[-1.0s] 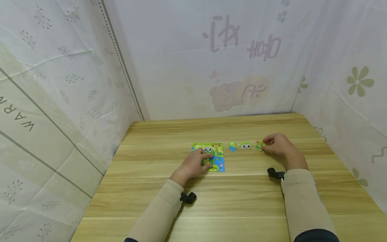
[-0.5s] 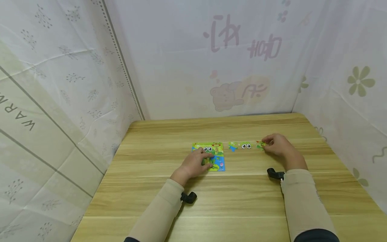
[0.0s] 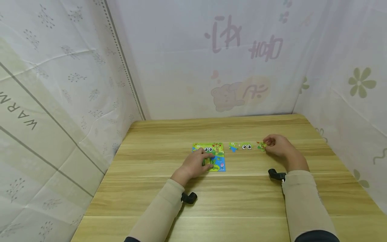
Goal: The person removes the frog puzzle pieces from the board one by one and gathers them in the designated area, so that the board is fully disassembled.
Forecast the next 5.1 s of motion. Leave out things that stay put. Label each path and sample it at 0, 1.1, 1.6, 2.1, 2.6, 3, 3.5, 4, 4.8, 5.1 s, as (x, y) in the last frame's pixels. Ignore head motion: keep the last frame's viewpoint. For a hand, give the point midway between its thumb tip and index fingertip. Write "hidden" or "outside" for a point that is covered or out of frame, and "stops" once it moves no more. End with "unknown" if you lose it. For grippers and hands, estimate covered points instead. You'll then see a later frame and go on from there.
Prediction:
left hand: (210, 163) (196, 159) (191, 161) stops
right hand: (262, 146) (262, 145) (262, 145) (254, 142) (239, 141) (228, 144) (216, 148) (206, 154) (198, 157) (198, 158)

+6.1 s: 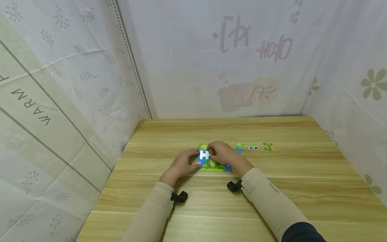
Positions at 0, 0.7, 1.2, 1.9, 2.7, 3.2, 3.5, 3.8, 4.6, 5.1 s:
blue edge puzzle piece with pink lotus: (204, 155) (204, 155) (204, 154) (205, 155) (205, 154) (208, 154) (213, 154) (218, 156) (232, 155) (238, 156)
right hand: (204, 155) (204, 154) (204, 154) (205, 155) (207, 153) (210, 153) (215, 153) (219, 154) (233, 154) (239, 155)

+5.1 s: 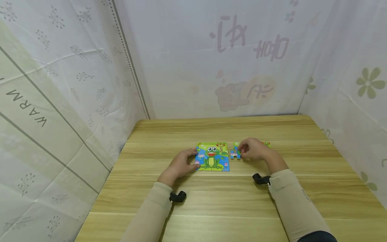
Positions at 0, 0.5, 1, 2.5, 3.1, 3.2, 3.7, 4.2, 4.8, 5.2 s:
right hand: (237, 155) (241, 156) (241, 157) (224, 152) (210, 155) (209, 156) (210, 156) (210, 157) (210, 155) (211, 153)

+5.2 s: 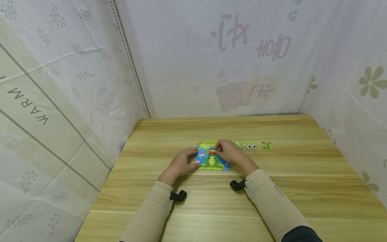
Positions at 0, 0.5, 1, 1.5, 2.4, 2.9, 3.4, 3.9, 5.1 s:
frog mouth puzzle piece: (212, 153) (212, 153) (214, 154) (224, 153) (249, 156) (254, 157) stops
right hand: (211, 152) (211, 152) (212, 152) (224, 151) (249, 154) (254, 155) (254, 155) (243, 154) (220, 156)

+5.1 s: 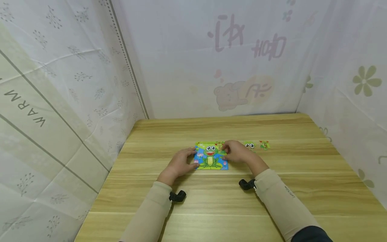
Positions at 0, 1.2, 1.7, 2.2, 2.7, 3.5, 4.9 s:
blue and green edge puzzle piece: (220, 155) (220, 155) (219, 154) (220, 155) (228, 154) (263, 153) hidden
left hand: (194, 159) (212, 166) (212, 166) (213, 166) (212, 166) (196, 160) (194, 161)
right hand: (218, 156) (219, 154) (219, 152) (219, 151) (227, 148) (264, 150) (237, 149)

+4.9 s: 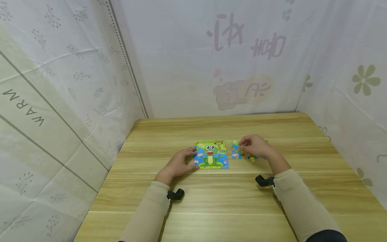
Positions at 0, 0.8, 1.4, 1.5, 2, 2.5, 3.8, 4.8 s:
blue corner puzzle piece with lily pad: (200, 163) (200, 163) (200, 163) (200, 163) (200, 161) (202, 159) (238, 167) (239, 168)
right hand: (237, 148) (203, 159) (201, 162) (201, 162) (201, 161) (203, 158) (238, 166) (237, 164)

